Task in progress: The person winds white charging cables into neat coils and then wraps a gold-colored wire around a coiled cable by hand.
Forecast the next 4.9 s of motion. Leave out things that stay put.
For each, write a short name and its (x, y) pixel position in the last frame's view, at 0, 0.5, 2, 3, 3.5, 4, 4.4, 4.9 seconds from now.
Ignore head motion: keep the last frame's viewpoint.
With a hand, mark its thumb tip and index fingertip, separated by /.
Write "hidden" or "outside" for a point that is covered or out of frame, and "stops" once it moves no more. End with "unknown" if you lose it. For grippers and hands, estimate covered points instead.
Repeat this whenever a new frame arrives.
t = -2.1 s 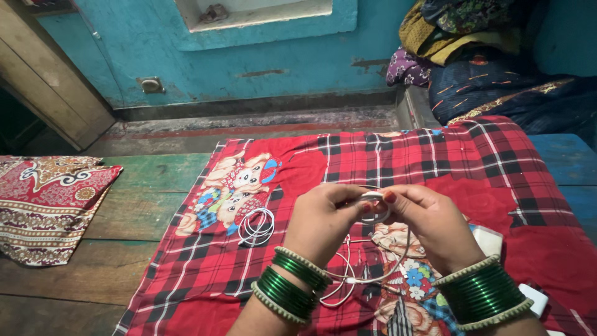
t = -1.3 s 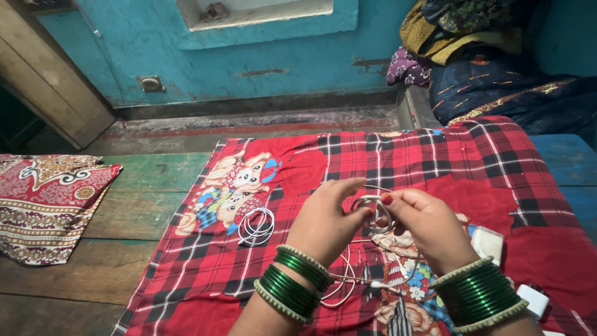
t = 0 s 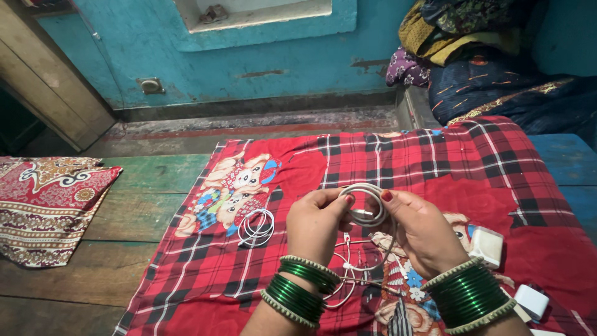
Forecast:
white USB charging cable: (364, 206) (370, 214) (372, 231) (372, 214) (374, 224) (377, 221) (372, 212) (365, 214)
left hand: (347, 196)/(348, 194) (354, 207)/(357, 187) (363, 217)/(365, 215) (356, 210)/(360, 204) (369, 222)/(361, 208) (361, 213)/(362, 208) (354, 205)/(359, 199) (351, 203)/(355, 203)
right hand: (390, 194)/(371, 201) (382, 202)/(369, 209) (372, 215)/(371, 224) (389, 196)/(373, 208) (381, 209)/(370, 209) (398, 196)/(378, 206) (403, 189)/(380, 199) (394, 192)/(368, 202)

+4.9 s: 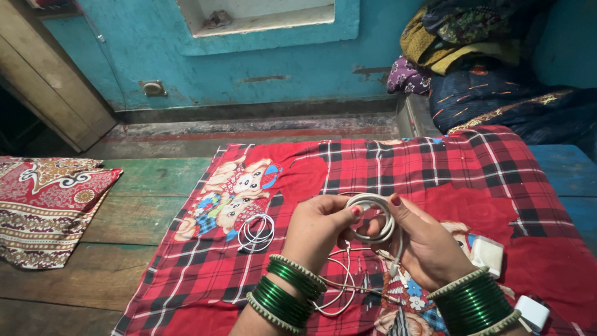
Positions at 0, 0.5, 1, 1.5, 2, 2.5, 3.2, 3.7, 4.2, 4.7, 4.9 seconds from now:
white USB charging cable: (370, 219) (368, 222) (368, 221) (371, 211) (389, 197) (386, 200) (389, 198) (380, 200) (379, 206) stops
left hand: (356, 208)/(360, 208) (357, 211)/(359, 211) (360, 208)/(361, 206) (364, 206)/(363, 196) (399, 244)/(399, 234) (378, 234)/(373, 223) (375, 226)/(370, 215) (355, 216)/(349, 206) (353, 221)/(360, 209) (367, 222)/(370, 210) (369, 222)/(374, 214)
right hand: (400, 198)/(373, 208) (390, 204)/(371, 212) (387, 207)/(363, 210) (391, 201)/(371, 202) (422, 189)/(395, 190) (414, 193)/(391, 191) (414, 194)/(392, 192) (408, 194)/(387, 195) (405, 197)/(385, 202) stops

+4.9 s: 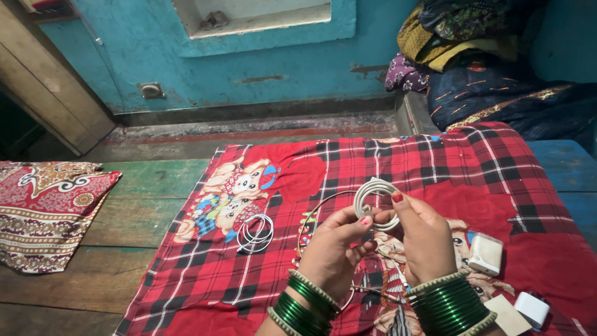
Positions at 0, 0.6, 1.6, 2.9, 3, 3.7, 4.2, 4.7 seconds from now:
white USB charging cable: (378, 204) (375, 206) (362, 208) (365, 217) (366, 217) (362, 216) (368, 216) (365, 219)
left hand: (365, 219)/(370, 212) (351, 207)/(368, 212) (354, 220)/(349, 206) (352, 214)/(351, 202) (351, 214)/(351, 204) (344, 202)/(354, 209) (353, 201)/(359, 198) (360, 213)/(357, 187)
right hand: (402, 196)/(384, 199) (399, 197)/(381, 196) (388, 202)/(371, 208) (381, 207)/(371, 204) (383, 206)/(370, 204) (384, 199)/(365, 204) (389, 205)/(372, 203) (387, 206)/(369, 208)

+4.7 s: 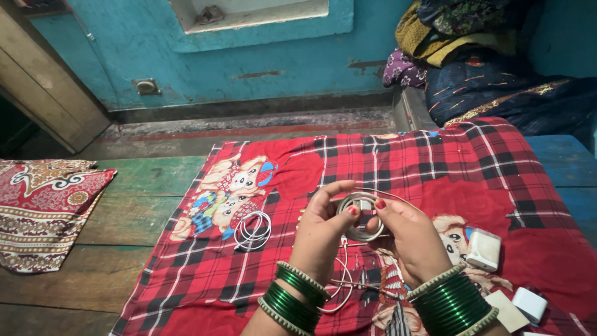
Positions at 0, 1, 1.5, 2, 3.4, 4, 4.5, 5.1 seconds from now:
white USB charging cable: (361, 217) (356, 220) (354, 222) (363, 214) (361, 212) (364, 207) (364, 209) (370, 205)
left hand: (356, 210)/(353, 184) (345, 207)/(350, 194) (347, 208)/(355, 195) (342, 202)/(352, 201) (339, 213)/(339, 201) (344, 210)/(338, 192) (346, 214)/(340, 193) (354, 224)/(353, 204)
right hand: (383, 203)/(365, 205) (368, 209)/(356, 212) (368, 215)/(358, 216) (381, 208)/(372, 210) (381, 211)/(369, 209) (384, 206)/(372, 208) (384, 206)/(371, 207) (388, 205)/(378, 203)

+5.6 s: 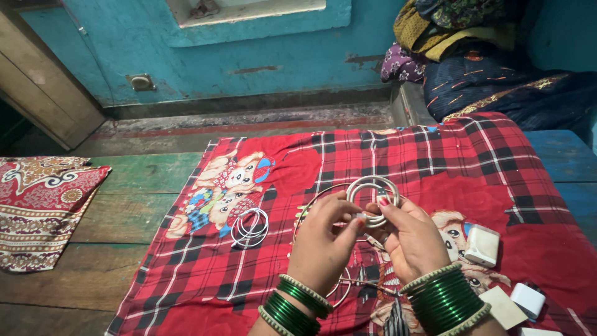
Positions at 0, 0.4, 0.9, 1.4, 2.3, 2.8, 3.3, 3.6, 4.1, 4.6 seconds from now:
white USB charging cable: (372, 202) (370, 200) (361, 210) (361, 212) (354, 218) (347, 215) (325, 225) (287, 206) (272, 194) (262, 221)
left hand: (360, 221)/(357, 211) (340, 205)/(341, 200) (337, 210)/(337, 196) (339, 214)/(338, 197) (348, 220)/(347, 211) (339, 218)/(338, 208) (319, 229)/(318, 215) (284, 214)/(285, 199) (268, 202)/(257, 184) (256, 219)/(253, 206)
right hand: (388, 202)/(378, 201) (383, 203)/(374, 201) (376, 214)/(365, 212) (367, 224)/(369, 199) (372, 218)/(393, 201) (368, 215)/(361, 220) (354, 230)/(345, 229) (310, 206)/(307, 209) (293, 191)/(292, 192) (277, 226)/(283, 225)

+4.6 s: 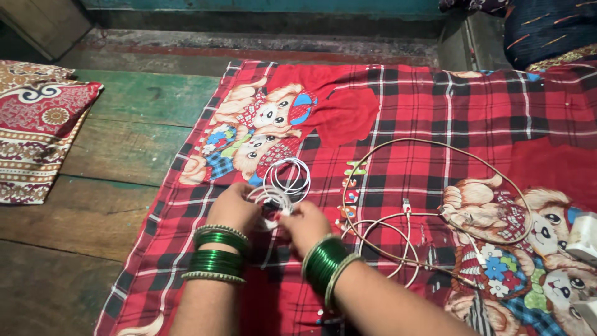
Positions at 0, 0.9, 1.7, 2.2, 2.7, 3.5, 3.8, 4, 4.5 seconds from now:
white USB charging cable: (271, 207) (260, 223) (222, 253) stops
thin off-white charging cable: (384, 248) (384, 248) (384, 248) (384, 248) (335, 267) (339, 260) stops
left hand: (257, 208)/(254, 194) (253, 230)/(241, 217) (313, 205)/(296, 174) (322, 235)/(317, 211) (317, 242)/(325, 234) (325, 226)/(332, 221) (344, 220)/(345, 214) (337, 212)/(336, 209) (343, 209)/(342, 204)
right hand: (277, 215)/(283, 214) (267, 226)/(283, 209) (317, 206)/(316, 163) (351, 224)/(352, 178) (349, 246)/(346, 202) (360, 226)/(361, 223) (361, 219)/(360, 220) (358, 222)/(352, 223) (368, 221)/(357, 217)

